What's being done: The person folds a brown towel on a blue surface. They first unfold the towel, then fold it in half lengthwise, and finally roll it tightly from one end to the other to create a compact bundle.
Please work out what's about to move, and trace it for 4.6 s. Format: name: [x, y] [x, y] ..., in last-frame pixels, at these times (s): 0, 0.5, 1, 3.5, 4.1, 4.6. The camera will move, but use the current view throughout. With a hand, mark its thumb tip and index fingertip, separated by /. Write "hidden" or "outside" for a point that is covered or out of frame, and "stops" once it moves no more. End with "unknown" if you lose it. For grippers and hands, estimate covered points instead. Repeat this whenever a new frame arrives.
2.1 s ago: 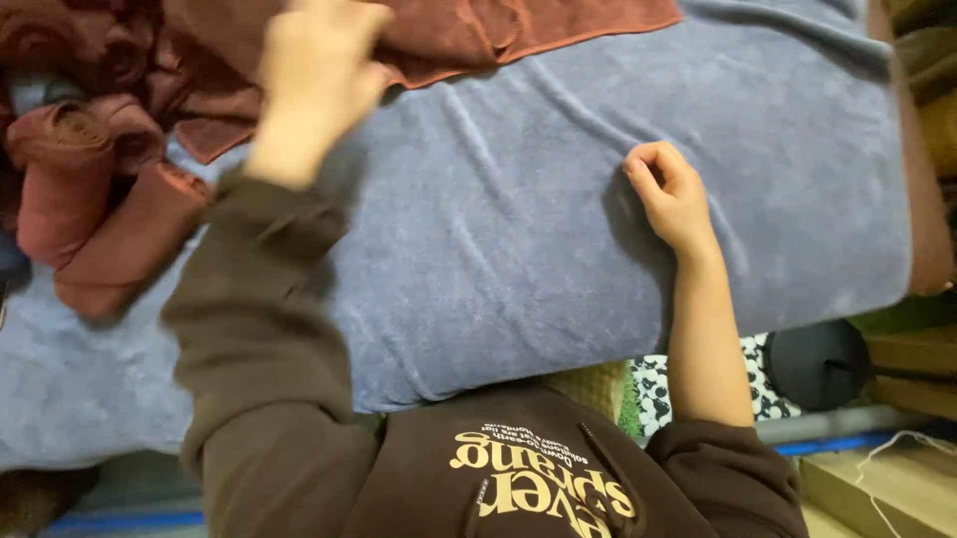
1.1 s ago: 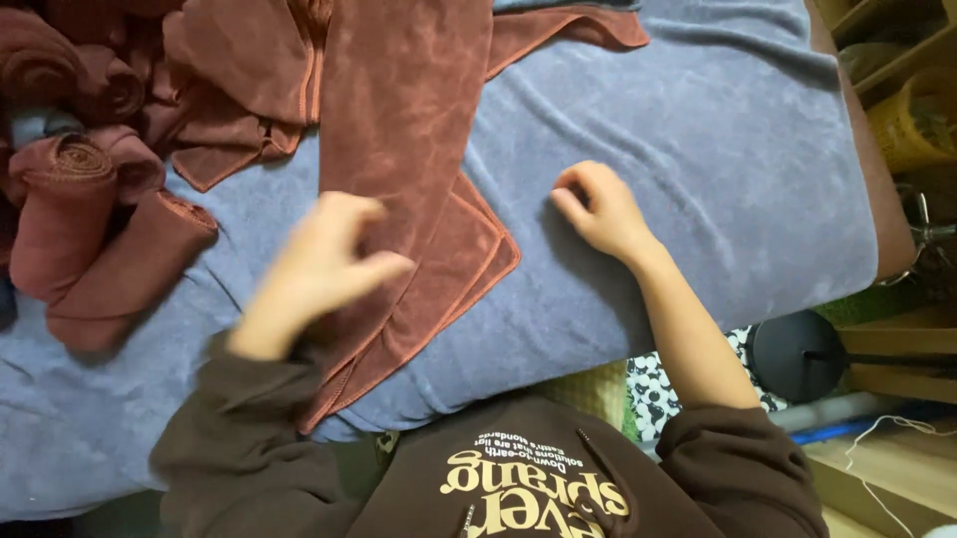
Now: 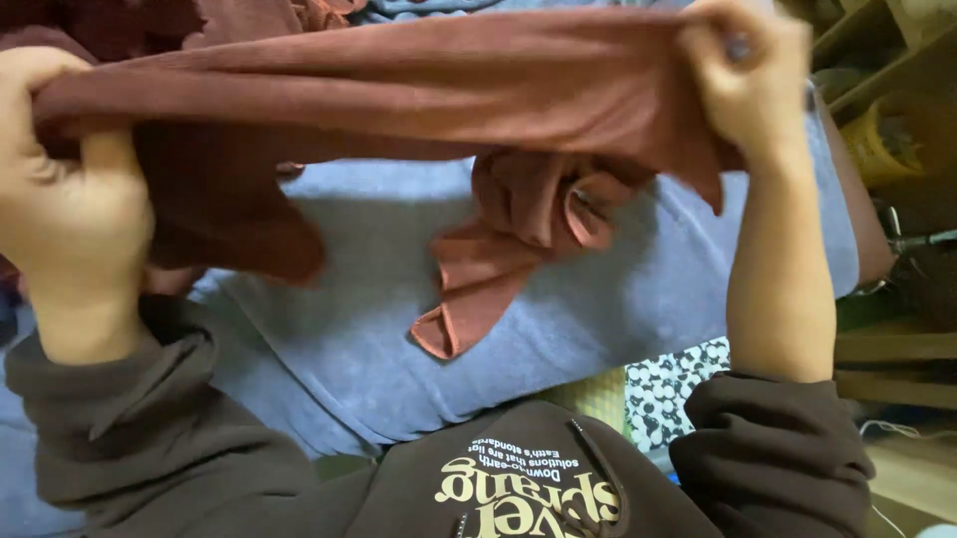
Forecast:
brown towel with orange stitching: [526, 217] [526, 217] [557, 198] [537, 184] [543, 222] [546, 212]
large brown towel: [389, 97] [386, 203] [188, 80] [291, 37] stops
left hand: [105, 90]/[116, 98] [237, 74]/[213, 22] [364, 54]/[331, 24] [261, 351]/[268, 346] [387, 228]/[386, 193] [416, 215]/[408, 172]
right hand: [692, 34]/[693, 38] [622, 118]/[639, 91] [602, 210]/[602, 183] [933, 245]/[909, 216] [874, 154]/[871, 144] [765, 69]/[774, 24]

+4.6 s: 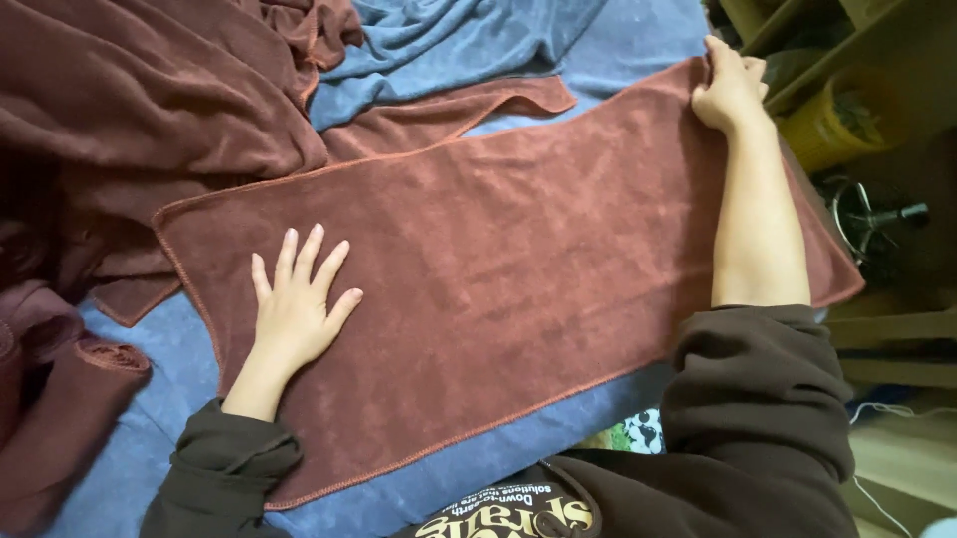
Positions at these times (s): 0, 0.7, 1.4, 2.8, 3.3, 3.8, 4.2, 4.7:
brown towel with orange stitching: [493, 276] [492, 273] [472, 262] [468, 256] [452, 274] [463, 276] [473, 272] [483, 281]
left hand: [357, 292]/[344, 246] [357, 286]/[344, 240] [563, 318]/[577, 322] [598, 344]/[595, 350] [521, 206]/[524, 215] [475, 116]/[471, 131] [523, 167]/[531, 136] [475, 175]/[482, 159]
right hand: [708, 86]/[711, 37] [744, 115]/[762, 107] [769, 332]/[760, 311] [838, 292]/[836, 284] [835, 284]/[843, 275] [843, 277]/[845, 279] [841, 281]/[852, 262] [592, 366]/[592, 363]

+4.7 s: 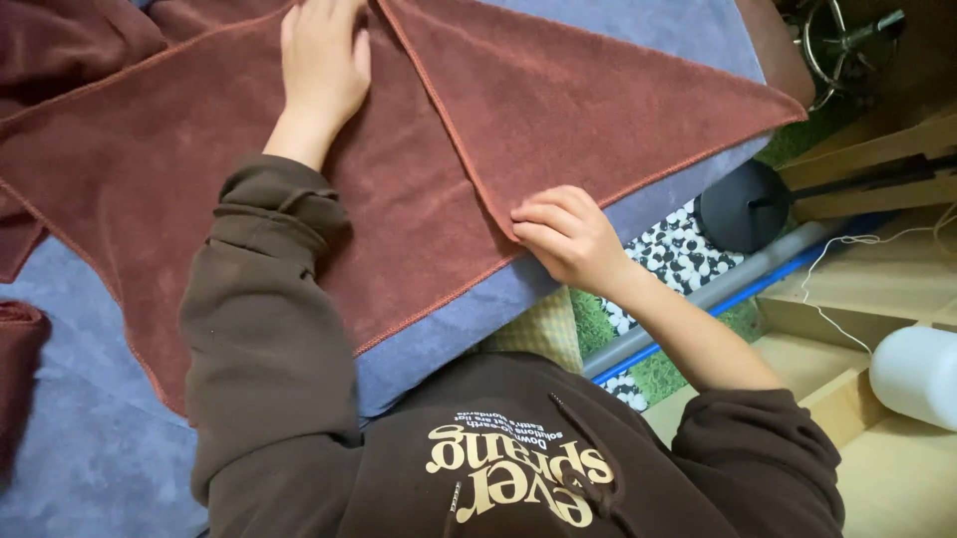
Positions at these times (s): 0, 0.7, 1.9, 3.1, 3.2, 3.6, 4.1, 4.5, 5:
brown towel with orange stitching: [396, 164] [396, 176] [337, 208] [397, 227] [402, 225] [448, 207] [461, 204] [454, 195] [459, 188]
left hand: [362, 36]/[364, 12] [390, 34]/outside [60, 308]/[34, 314] [239, 395]/[212, 364] [276, 337]/[253, 302] [303, 316]/[258, 265] [304, 317]/[259, 266] [306, 318]/[262, 267] [354, 313]/[317, 269]
right hand: [519, 232]/[519, 229] [511, 290]/[485, 237] [456, 68]/[459, 47] [502, 214]/[484, 197] [446, 212]/[424, 172] [535, 107]/[535, 47] [570, 20]/outside [632, 34]/outside [587, 33]/[570, 15]

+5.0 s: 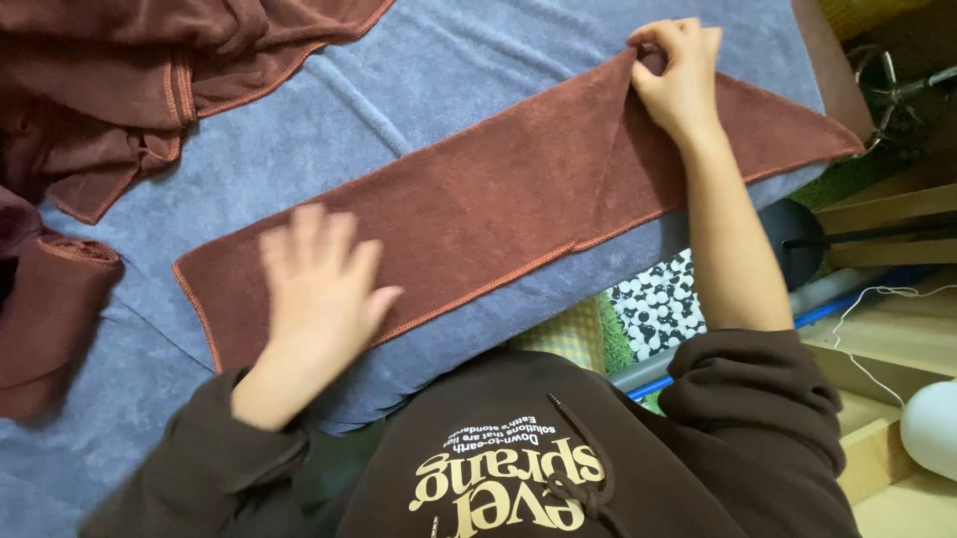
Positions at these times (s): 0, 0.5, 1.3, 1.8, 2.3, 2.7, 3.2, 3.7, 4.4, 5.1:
brown towel with orange stitching: [501, 194] [483, 171] [486, 182] [486, 187] [495, 207] [488, 217] [653, 210] [432, 90] [435, 163] [446, 198]
left hand: [395, 296]/[368, 250] [574, 138]/[584, 144] [610, 166]/[596, 156] [581, 280]/[607, 212] [306, 216]/[314, 170] [279, 262]/[270, 250] [354, 345]/[364, 329] [431, 276]/[427, 257] [440, 337]/[444, 328] [465, 361]/[465, 344]
right hand: [643, 60]/[629, 42] [638, 59]/[639, 64] [662, 54]/[658, 37] [608, 64]/[619, 42] [630, 89]/[637, 62] [641, 105]/[662, 87] [823, 142]/[818, 120] unknown

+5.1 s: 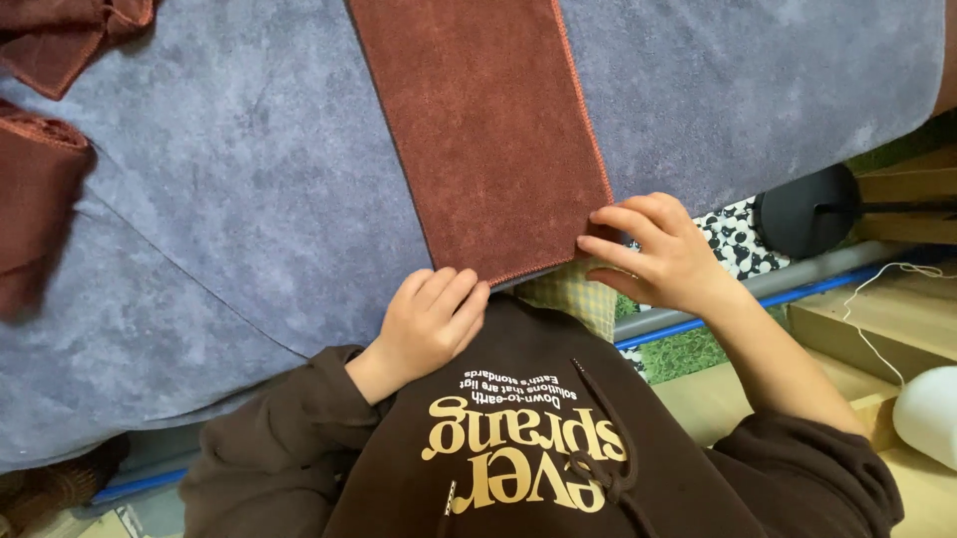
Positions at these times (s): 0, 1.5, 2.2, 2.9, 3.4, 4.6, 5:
left hand: [483, 299]/[486, 281] [457, 271]/[450, 276] [478, 270]/[469, 262] [471, 256]/[461, 262] [479, 241]/[484, 253] [468, 212]/[466, 228] [501, 242]/[484, 219]
right hand: [590, 256]/[584, 241] [597, 225]/[595, 233] [585, 224]/[589, 224] [581, 223]/[588, 222] [578, 210]/[591, 217] [576, 190]/[600, 181] [573, 207]/[579, 187]

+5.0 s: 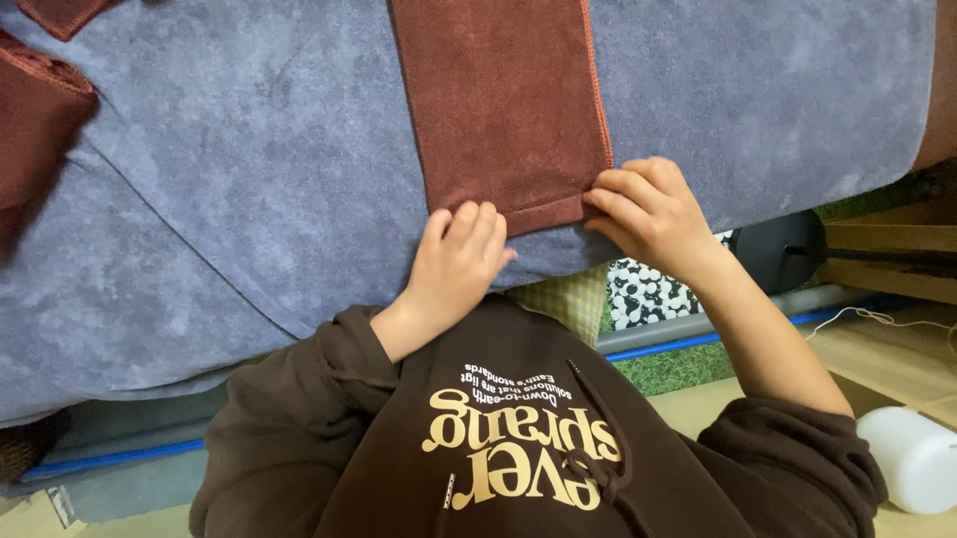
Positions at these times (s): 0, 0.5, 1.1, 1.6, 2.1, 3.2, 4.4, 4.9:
brown towel with orange stitching: [501, 102] [504, 109] [507, 106] [502, 140] [506, 146] [497, 112] [497, 125] [495, 125]
left hand: [511, 241]/[496, 217] [500, 224]/[468, 229] [484, 246]/[460, 220] [453, 272]/[448, 272] [478, 255]/[475, 258] [472, 200]/[466, 213] [498, 233]/[491, 233] [515, 260]/[498, 243]
right hand: [583, 216]/[591, 196] [588, 206]/[599, 204] [570, 218]/[575, 196] [576, 252]/[579, 239] [575, 231]/[576, 231] [560, 197]/[580, 197] [544, 260]/[547, 222] [558, 198]/[555, 172]

